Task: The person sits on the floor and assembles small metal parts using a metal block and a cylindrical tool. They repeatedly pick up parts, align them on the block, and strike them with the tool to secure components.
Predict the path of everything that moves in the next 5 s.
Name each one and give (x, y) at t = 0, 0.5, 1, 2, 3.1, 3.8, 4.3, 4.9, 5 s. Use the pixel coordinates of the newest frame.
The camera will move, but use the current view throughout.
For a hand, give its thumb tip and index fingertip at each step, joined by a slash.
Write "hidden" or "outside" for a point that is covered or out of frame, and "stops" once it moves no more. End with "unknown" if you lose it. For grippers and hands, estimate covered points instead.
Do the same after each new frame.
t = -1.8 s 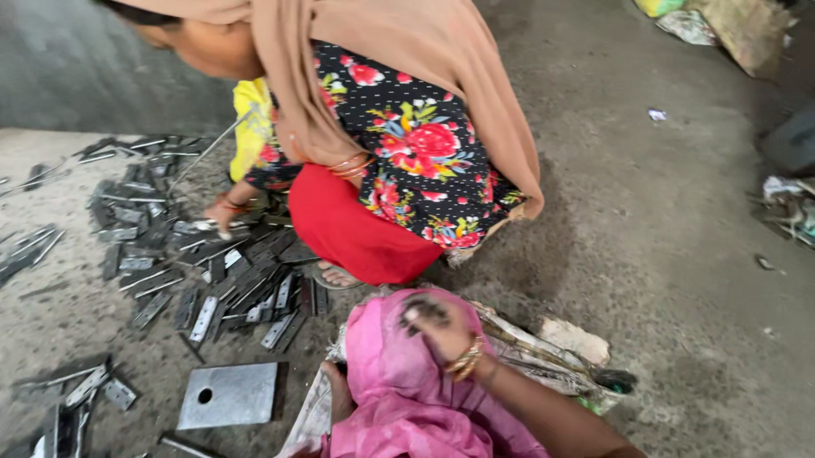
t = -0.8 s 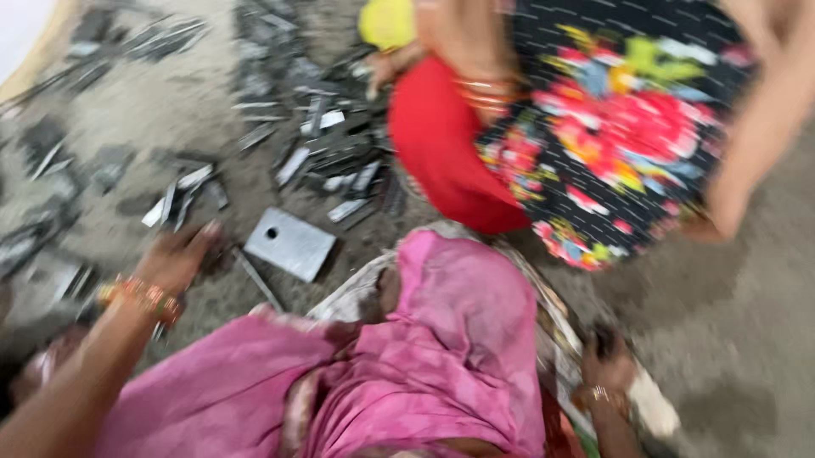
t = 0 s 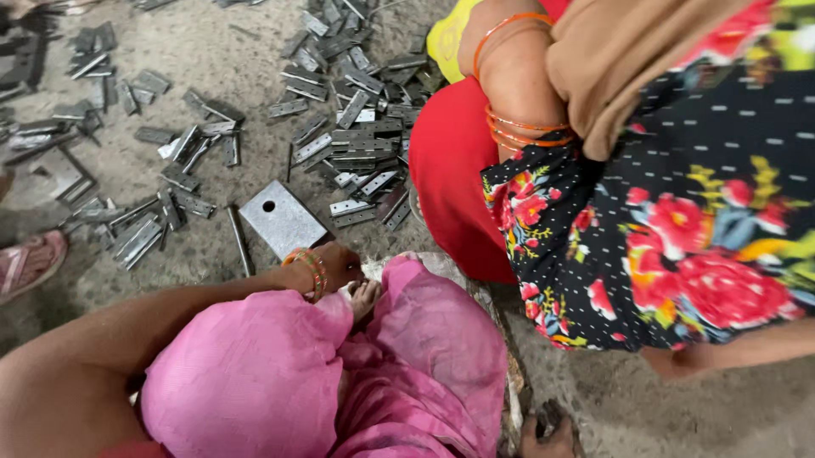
stack of steel hinges: (357, 210) (357, 210) (357, 210) (357, 210) (395, 208) (394, 230) (390, 230) (366, 257) (356, 264)
left hand: (359, 275)/(355, 271) (338, 292)/(336, 289) (379, 279)/(376, 274) (405, 175)/(392, 158) (408, 257)/(403, 225) (404, 264)/(378, 217) (409, 266)/(385, 230) (389, 283)/(357, 257) (382, 288)/(353, 266)
right hand: (532, 413)/(550, 402) (584, 416)/(605, 406) (444, 272)/(452, 251) (409, 257)/(416, 248) (421, 244)/(418, 244) (414, 245)/(415, 250) (416, 246)/(416, 252) (396, 275)/(390, 281) (391, 284)/(386, 289)

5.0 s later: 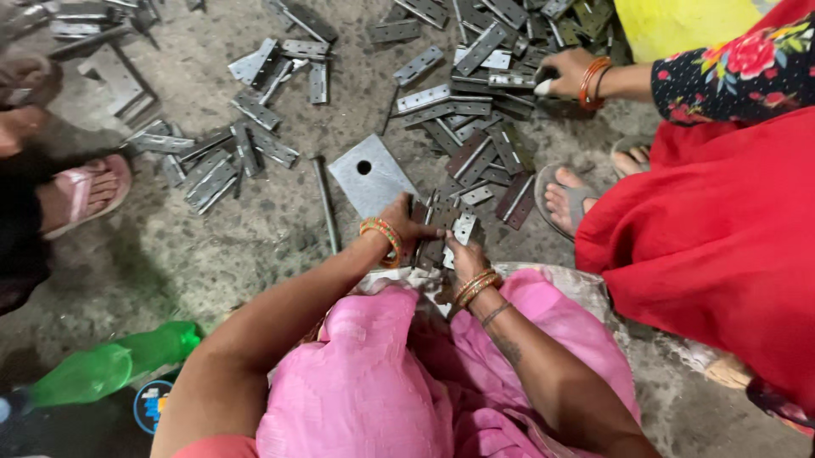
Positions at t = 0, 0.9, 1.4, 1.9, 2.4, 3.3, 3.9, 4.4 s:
long steel bolt: (326, 204) (326, 204) (326, 204) (326, 204) (342, 186) (377, 211) (390, 204) (356, 174)
stack of steel hinges: (446, 232) (379, 223) (382, 224) (374, 226) (365, 230) (383, 222) (384, 221) (376, 222)
left hand: (439, 236)/(408, 204) (397, 228)/(385, 184) (402, 232)/(392, 184) (390, 223)/(389, 177) (373, 213)/(351, 197) (382, 238)/(377, 224) (385, 235)/(379, 223) (363, 214)/(357, 203)
right hand: (448, 232)/(440, 235) (420, 225)/(414, 196) (410, 229)/(409, 189) (410, 215)/(412, 192) (427, 207)/(431, 185) (421, 206)/(429, 185) stops

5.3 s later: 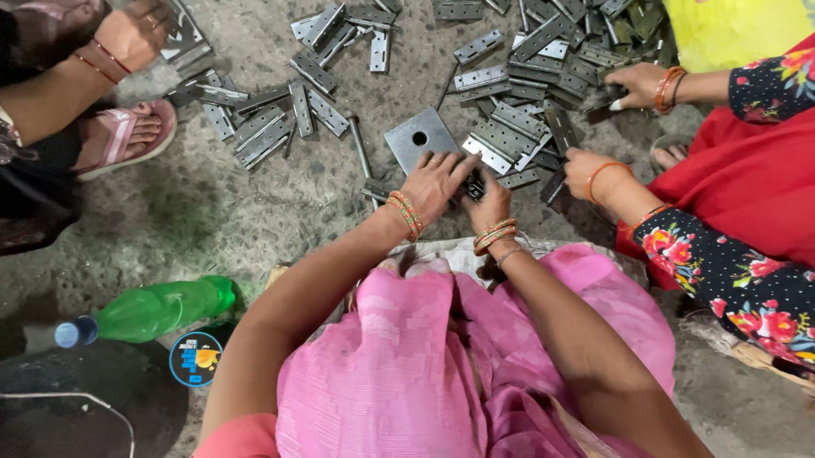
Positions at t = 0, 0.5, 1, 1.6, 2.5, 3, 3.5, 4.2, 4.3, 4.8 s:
stack of steel hinges: (471, 186) (480, 197) (433, 165) (445, 188) (355, 114) outside outside hidden hidden hidden
single steel hinge: (378, 191) (378, 191) (378, 191) (378, 191) (378, 191) (378, 191) (378, 191) (384, 216) (380, 220) (362, 218)
left hand: (449, 194)/(473, 154) (462, 203)/(483, 185) (430, 158)/(416, 134) (439, 186)/(456, 152) (324, 106)/(311, 105) outside (94, 157)/(43, 121) (369, 215)/(374, 202) (363, 217)/(368, 202) (353, 227)/(348, 205)
right hand: (459, 192)/(473, 162) (462, 208)/(501, 165) (488, 221)/(507, 190) (506, 224)/(516, 206) (519, 199)/(529, 183) (503, 173)/(511, 162) (512, 208)/(521, 193) (547, 210)/(567, 208) (545, 213)/(564, 212) (532, 209)/(544, 218)

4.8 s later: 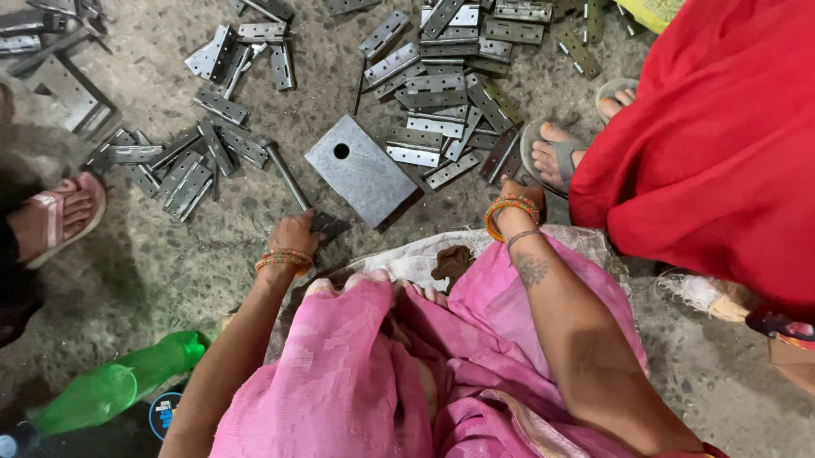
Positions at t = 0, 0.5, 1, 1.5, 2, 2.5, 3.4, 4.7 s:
single steel hinge: (327, 226) (328, 201) (402, 159) hidden hidden hidden hidden hidden
stack of steel hinges: hidden hidden (438, 201) (453, 207) (455, 197) (465, 193) stops
left hand: (323, 237)/(314, 215) (333, 211)/(317, 195) (408, 168)/(402, 158) (424, 121)/(438, 95) (400, 98)/(406, 93) (411, 119)/(420, 111) (410, 109)/(403, 101) (447, 104)/(439, 96)
right hand: (504, 176)/(519, 182) (483, 174)/(504, 173) (443, 183)/(445, 179) (451, 199)/(462, 192) (457, 185)/(473, 176) (470, 177)/(476, 177) (469, 178)/(471, 181) (506, 167)/(486, 163)

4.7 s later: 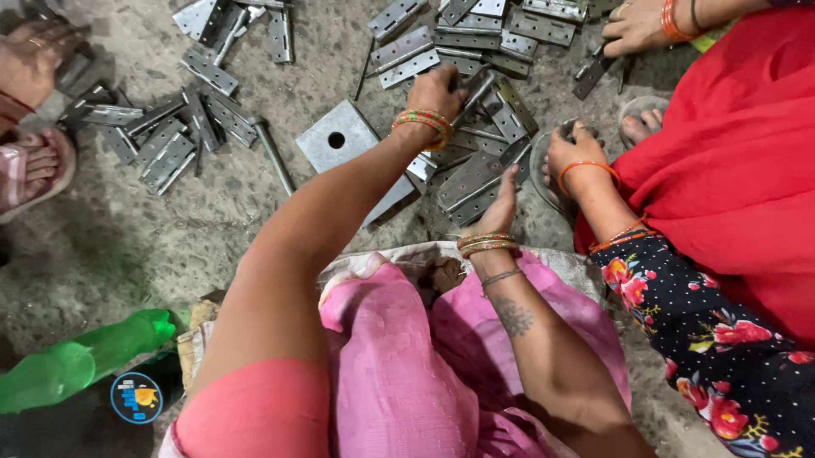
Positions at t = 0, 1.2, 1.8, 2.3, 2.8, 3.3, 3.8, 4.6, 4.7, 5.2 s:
stack of steel hinges: (475, 187) (413, 179) (426, 186) (417, 165) (103, 103) outside hidden hidden hidden hidden
left hand: (463, 91)/(456, 80) (412, 219)/(404, 211) (421, 232)/(419, 221) (412, 205)/(412, 195) (173, 119)/(149, 74) outside (274, 129)/(276, 119) (431, 146)/(441, 131) (431, 145)/(441, 131) (430, 114)/(432, 105)
right hand: (518, 167)/(497, 159) (407, 183)/(406, 176) (413, 192)/(410, 187) (427, 158)/(426, 139) (450, 135)/(435, 132) (445, 134)/(439, 130) (506, 170)/(508, 158) (470, 187)/(475, 178) (463, 187)/(469, 181) (455, 184)/(466, 176)

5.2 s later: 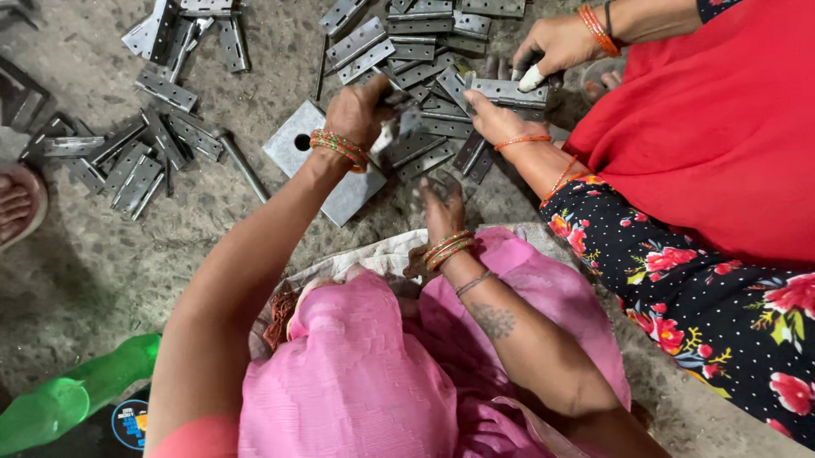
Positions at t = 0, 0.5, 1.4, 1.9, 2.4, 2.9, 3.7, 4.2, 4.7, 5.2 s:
stack of steel hinges: (397, 127) (442, 202) (424, 200) (393, 238) (411, 210) (420, 198) (418, 207) (420, 204) (411, 191) (421, 211)
left hand: (388, 113)/(389, 104) (407, 161)/(405, 129) (398, 150)/(392, 147) (441, 157)/(434, 152) (365, 151)/(363, 150) (372, 115)/(381, 97) (396, 116)/(406, 89) (393, 116)/(400, 101) (384, 137)/(391, 122) (432, 131)/(439, 116)
right hand: (424, 180)/(435, 170) (425, 184)/(437, 183) (424, 179)/(430, 187) (386, 227)/(396, 220) (411, 180)/(408, 184) (412, 187)/(419, 181) (406, 202)/(412, 191) (411, 201)/(418, 190) (440, 172)/(420, 169) (419, 191)/(422, 188)

